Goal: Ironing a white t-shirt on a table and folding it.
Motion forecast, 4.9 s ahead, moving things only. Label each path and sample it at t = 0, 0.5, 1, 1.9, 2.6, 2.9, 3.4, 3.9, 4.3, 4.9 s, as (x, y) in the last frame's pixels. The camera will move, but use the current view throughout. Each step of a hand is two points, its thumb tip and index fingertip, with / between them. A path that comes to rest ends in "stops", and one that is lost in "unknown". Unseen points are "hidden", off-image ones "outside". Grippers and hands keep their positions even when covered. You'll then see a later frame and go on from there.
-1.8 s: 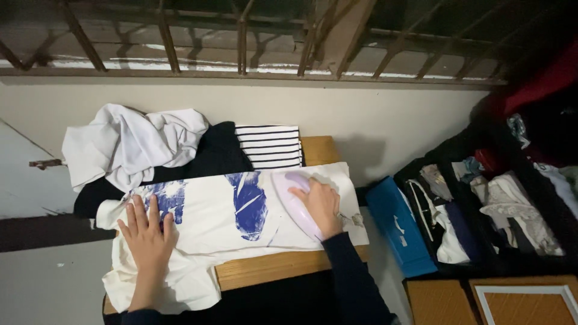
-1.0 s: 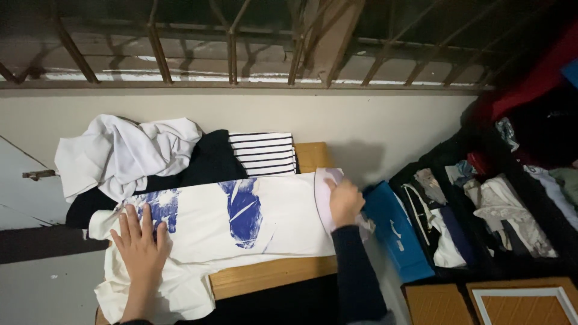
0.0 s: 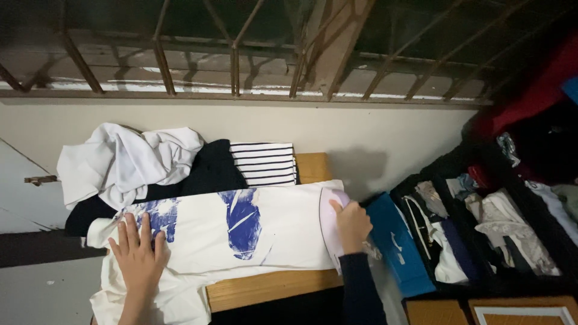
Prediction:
lilac clothes iron: (339, 224) (330, 227) (250, 235) (194, 229) (257, 232) (300, 231) (330, 242) (335, 233) stops
left hand: (162, 234)/(145, 216) (161, 236)/(144, 217) (152, 236)/(135, 216) (147, 232)/(130, 212) (147, 232)/(131, 213) (146, 231)/(128, 211) (151, 237)/(128, 219) (160, 239)/(137, 220) stops
right hand: (330, 203)/(349, 213) (319, 210)/(340, 217) (237, 232)/(256, 214) (175, 237)/(195, 214) (243, 219)/(263, 214) (289, 216)/(310, 216) (318, 225)/(338, 228) (322, 219)/(343, 221) (318, 220)/(335, 217) (325, 222)/(343, 221)

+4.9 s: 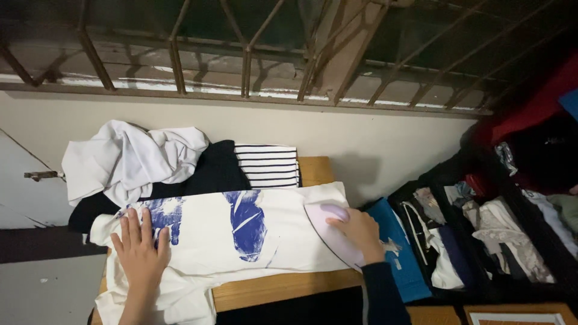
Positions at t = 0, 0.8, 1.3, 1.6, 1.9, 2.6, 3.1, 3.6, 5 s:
lilac clothes iron: (337, 231) (299, 246) (269, 258) (242, 261) (248, 262) (214, 262) (208, 258) (233, 261) (289, 248)
left hand: (166, 231)/(145, 212) (163, 234)/(135, 215) (161, 235)/(131, 217) (160, 235)/(131, 217) (148, 236)/(133, 217) (145, 236)/(135, 216) (145, 236)/(135, 215) (145, 235)/(136, 215) (169, 235)/(132, 219)
right hand: (329, 219)/(346, 219) (286, 248)/(296, 233) (253, 263)/(263, 244) (229, 266)/(240, 247) (235, 257)/(237, 242) (196, 264)/(215, 242) (190, 257)/(208, 236) (213, 260)/(231, 242) (274, 244)/(285, 234)

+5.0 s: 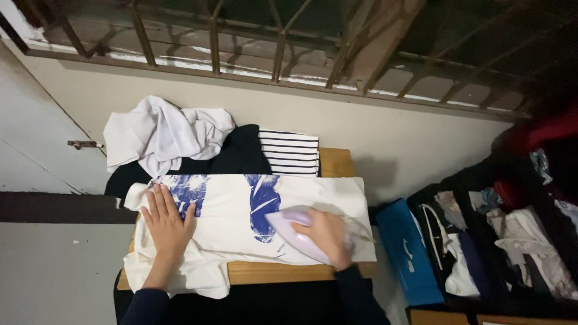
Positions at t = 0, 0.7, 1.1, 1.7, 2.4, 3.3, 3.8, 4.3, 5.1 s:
lilac clothes iron: (305, 231) (309, 217) (353, 219) (358, 210) (348, 197) (357, 213) (357, 207) (320, 236) (293, 236)
left hand: (194, 206)/(162, 187) (193, 206)/(171, 185) (195, 206)/(173, 185) (194, 206)/(172, 183) (194, 205)/(173, 183) (194, 206)/(172, 184) stops
right hand: (291, 225)/(303, 217) (296, 204)/(314, 202) (347, 203)/(364, 210) (353, 192)/(367, 206) (342, 178)/(356, 186) (352, 192)/(365, 203) (355, 187)/(371, 193) (312, 237)/(320, 225) (280, 235)/(289, 221)

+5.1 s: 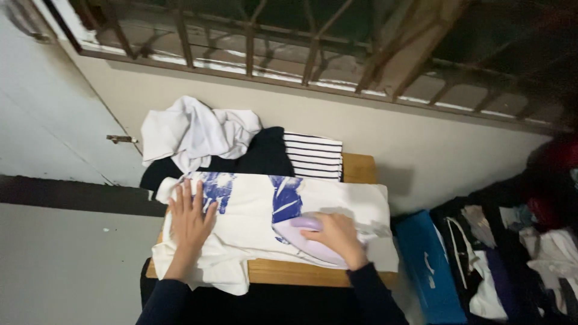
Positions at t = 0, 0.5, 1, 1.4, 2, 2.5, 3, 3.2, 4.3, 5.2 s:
lilac clothes iron: (312, 238) (274, 240) (260, 240) (270, 239) (305, 247) (360, 241) (380, 230) (374, 226) (383, 225) (329, 198)
right hand: (300, 237)/(309, 223) (261, 242)/(275, 224) (247, 240)/(263, 223) (256, 240)/(268, 223) (293, 247)/(304, 234) (352, 229)/(370, 232) (374, 212)/(389, 220) (364, 212)/(381, 217) (379, 204)/(394, 217) (321, 196)/(338, 188)

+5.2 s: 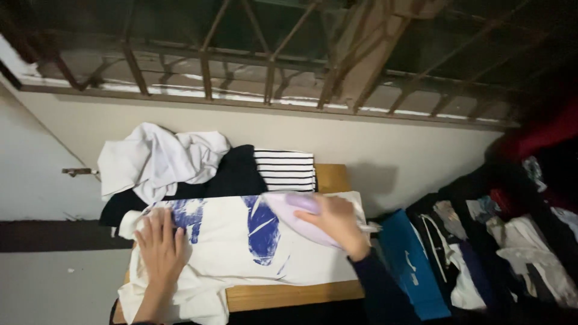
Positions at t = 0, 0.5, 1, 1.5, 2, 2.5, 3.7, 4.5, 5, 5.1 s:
lilac clothes iron: (305, 216) (242, 220) (230, 224) (219, 228) (264, 230) (323, 237) (359, 236) (360, 237) (346, 265) (347, 263)
left hand: (181, 230)/(166, 210) (176, 230)/(164, 211) (175, 230)/(163, 211) (173, 231)/(163, 211) (184, 229)/(162, 211) (196, 232)/(179, 212) stops
right hand: (296, 215)/(313, 204) (230, 219)/(249, 205) (219, 226)/(237, 212) (207, 231)/(225, 215) (254, 221)/(271, 213) (315, 217)/(334, 221) (352, 214)/(367, 226) (357, 213)/(373, 224) (337, 267)/(348, 256) (336, 267)/(350, 258)

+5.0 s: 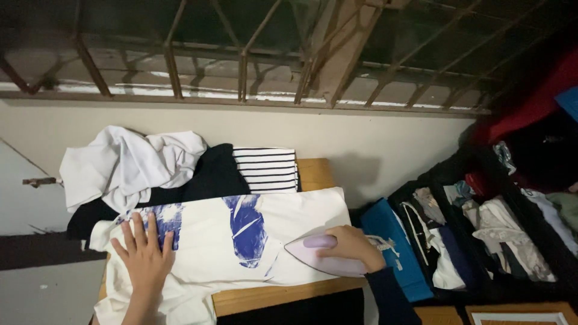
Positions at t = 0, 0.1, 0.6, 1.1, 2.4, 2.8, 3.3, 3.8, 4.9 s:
lilac clothes iron: (327, 253) (328, 251) (290, 268) (253, 275) (235, 269) (208, 269) (214, 270) (253, 257) (286, 235)
left hand: (170, 235)/(151, 216) (170, 236)/(151, 217) (168, 238)/(148, 219) (168, 244)/(149, 223) (156, 242)/(149, 221) stops
right hand: (318, 256)/(329, 244) (317, 256)/(331, 246) (283, 280)/(284, 256) (246, 284)/(249, 263) (221, 271)/(233, 251) (191, 272)/(209, 250) (201, 276)/(218, 254) (245, 257)/(257, 240) (275, 219)/(292, 222)

